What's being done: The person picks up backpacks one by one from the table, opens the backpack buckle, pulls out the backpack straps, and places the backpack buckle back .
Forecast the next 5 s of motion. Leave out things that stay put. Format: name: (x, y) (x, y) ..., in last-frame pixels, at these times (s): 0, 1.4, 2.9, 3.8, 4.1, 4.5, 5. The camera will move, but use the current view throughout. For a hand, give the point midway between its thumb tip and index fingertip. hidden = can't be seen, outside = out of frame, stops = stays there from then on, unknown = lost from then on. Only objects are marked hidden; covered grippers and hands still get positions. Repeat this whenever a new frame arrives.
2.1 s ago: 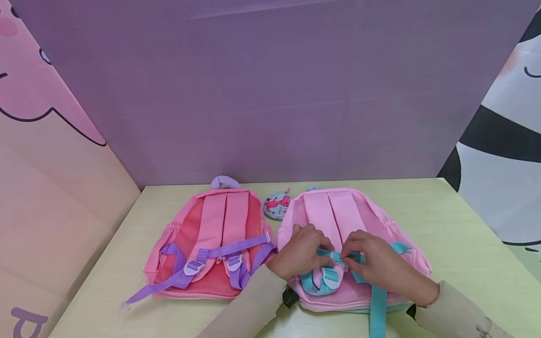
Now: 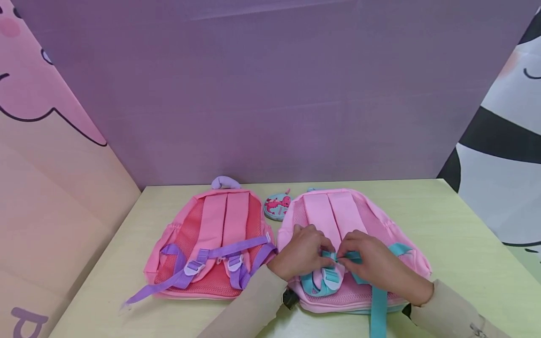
teal backpack chest strap: (334, 256) (334, 257) (345, 258) (344, 257) (345, 257) (344, 258) (349, 256)
right hand: (346, 257) (345, 258) (364, 252) (346, 255) stops

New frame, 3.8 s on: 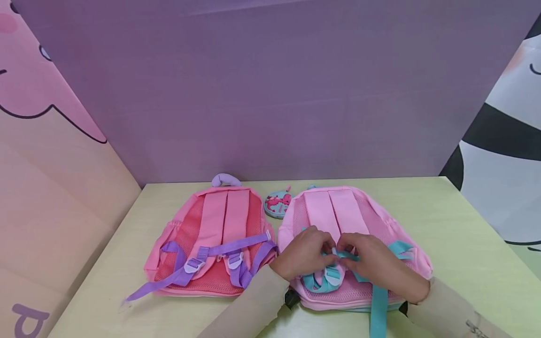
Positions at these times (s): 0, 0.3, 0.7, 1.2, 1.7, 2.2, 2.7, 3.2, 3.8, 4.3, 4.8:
teal backpack chest strap: (345, 255) (345, 255) (345, 256) (350, 255) (350, 254) (351, 251) stops
small white strap buckle: (334, 251) (334, 251) (336, 251) (340, 253) (341, 252) (343, 251) (342, 251) (344, 251) stops

